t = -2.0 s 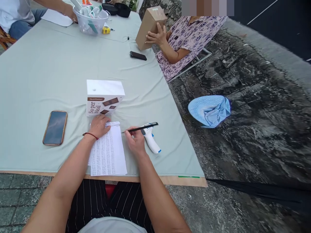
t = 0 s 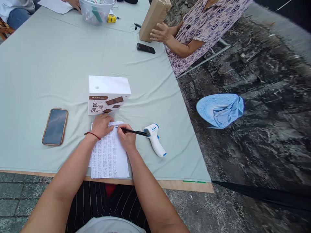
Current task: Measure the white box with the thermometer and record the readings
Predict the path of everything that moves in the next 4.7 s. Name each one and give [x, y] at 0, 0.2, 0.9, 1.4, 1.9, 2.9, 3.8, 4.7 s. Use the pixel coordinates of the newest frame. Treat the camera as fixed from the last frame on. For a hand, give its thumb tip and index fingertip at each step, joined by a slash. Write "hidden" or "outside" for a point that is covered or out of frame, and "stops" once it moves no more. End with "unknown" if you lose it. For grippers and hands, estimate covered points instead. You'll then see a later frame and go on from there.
white Super Meal box: [108, 95] [108, 95] [108, 95] [108, 95] [108, 95] hidden [114, 100] [115, 100]
black pen: [132, 131] [132, 131] [133, 131] [134, 132] [134, 132] [120, 135] [120, 138] [120, 138]
white and blue infrared thermometer: [155, 139] [155, 139] [155, 139] [155, 139] [155, 139] [155, 139] [127, 128] [119, 127]
right hand: [119, 128]/[118, 129] [119, 129]/[118, 130] [119, 129]/[119, 130] [120, 129]/[120, 129] [121, 128]/[121, 129] [129, 134]/[128, 127] [126, 129]/[124, 134] [116, 127]/[115, 130]

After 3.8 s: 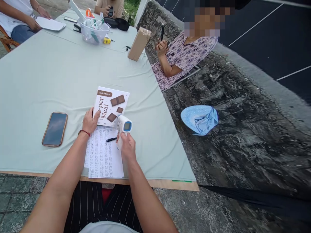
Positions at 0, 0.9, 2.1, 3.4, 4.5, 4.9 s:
white Super Meal box: [111, 106] [112, 106] [105, 102] [110, 99] stops
black pen: [113, 139] [113, 139] [113, 139] [142, 135] [127, 135] [127, 135]
white and blue infrared thermometer: [123, 130] [116, 129] [144, 137] [148, 143] stops
left hand: [100, 111]/[98, 109] [101, 112]/[99, 109] [99, 115]/[88, 101] [107, 128]/[108, 125] stops
right hand: [122, 132]/[120, 137] [113, 130]/[112, 133] [139, 138]/[137, 140] [128, 136]/[128, 135] [115, 133]/[115, 135] [115, 133]/[115, 135]

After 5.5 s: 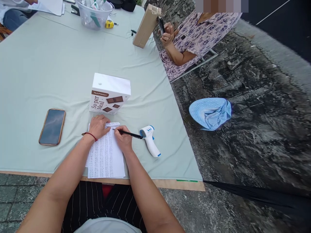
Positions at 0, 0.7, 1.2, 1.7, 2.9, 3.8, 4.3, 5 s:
white Super Meal box: [110, 93] [110, 93] [110, 93] [110, 93] [112, 95] [116, 102] [113, 101] [111, 101]
black pen: [128, 133] [129, 133] [129, 133] [130, 133] [117, 134] stops
white and blue infrared thermometer: [150, 140] [150, 140] [150, 140] [150, 140] [150, 140] [150, 140] [150, 140] [143, 122]
left hand: [108, 127]/[109, 124] [108, 127]/[109, 124] [108, 127]/[109, 124] [108, 127]/[109, 124] [103, 112]/[93, 96] [107, 119]/[96, 101] [107, 113]/[94, 96] [103, 112]/[92, 95]
right hand: [116, 130]/[116, 132] [116, 130]/[116, 131] [116, 130]/[117, 131] [117, 130]/[118, 131] [134, 134]/[133, 126] [117, 122]/[123, 110] [120, 118]/[124, 111] [135, 125]/[134, 126]

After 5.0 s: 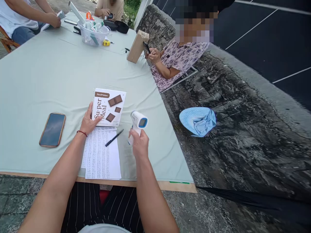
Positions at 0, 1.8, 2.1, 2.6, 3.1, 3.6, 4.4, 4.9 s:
white Super Meal box: [108, 107] hidden hidden [104, 103] stops
black pen: [114, 138] [114, 138] [114, 138] [114, 138] [114, 139] [138, 139] [125, 136] [125, 137]
white and blue infrared thermometer: [137, 126] [138, 144] [145, 149] [140, 140] [142, 144] stops
right hand: [130, 129]/[130, 131] [132, 147]/[131, 148] [138, 153]/[135, 153] [137, 146]/[142, 139] [121, 135]/[116, 130] [123, 135]/[124, 135] [113, 135]/[113, 136] [114, 135]/[113, 136]

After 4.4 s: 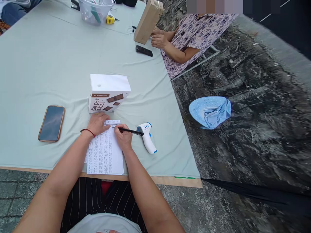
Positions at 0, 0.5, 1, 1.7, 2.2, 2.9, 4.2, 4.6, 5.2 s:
white Super Meal box: [109, 93] [109, 93] [109, 93] [109, 93] [109, 93] [109, 93] [110, 94] [111, 98] [111, 100]
black pen: [128, 130] [128, 131] [128, 131] [130, 131] [129, 131] [130, 131] [120, 139] stops
white and blue infrared thermometer: [147, 137] [147, 137] [147, 137] [147, 137] [147, 137] [147, 137] [147, 137] [143, 132] [125, 105]
left hand: [109, 125]/[109, 122] [109, 125]/[109, 122] [109, 125]/[109, 122] [108, 125]/[109, 121] [108, 125]/[109, 121] [108, 125]/[109, 121] [101, 106]/[88, 95] [100, 106]/[97, 98] [102, 110]/[98, 100]
right hand: [116, 128]/[116, 128] [116, 128]/[116, 129] [117, 128]/[116, 129] [117, 128]/[117, 128] [117, 128]/[117, 129] [118, 128]/[118, 129] [132, 134]/[127, 126] [139, 135]/[143, 134] [120, 104]/[119, 112]

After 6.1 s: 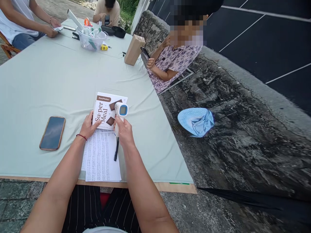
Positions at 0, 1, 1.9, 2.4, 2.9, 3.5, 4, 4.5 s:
white Super Meal box: [109, 111] [99, 104] [106, 106] stops
black pen: [117, 148] [117, 148] [117, 148] [122, 141] [128, 139] [124, 139] stops
white and blue infrared thermometer: [120, 116] [140, 143] [141, 145] stops
left hand: [101, 121]/[97, 111] [95, 117]/[86, 104] [97, 118]/[90, 125] [106, 134]/[106, 130] stops
right hand: [116, 116]/[114, 118] [135, 146]/[134, 148] [127, 142]/[123, 136] [123, 141]/[121, 141] [115, 137]/[114, 137] [113, 138]/[112, 139] stops

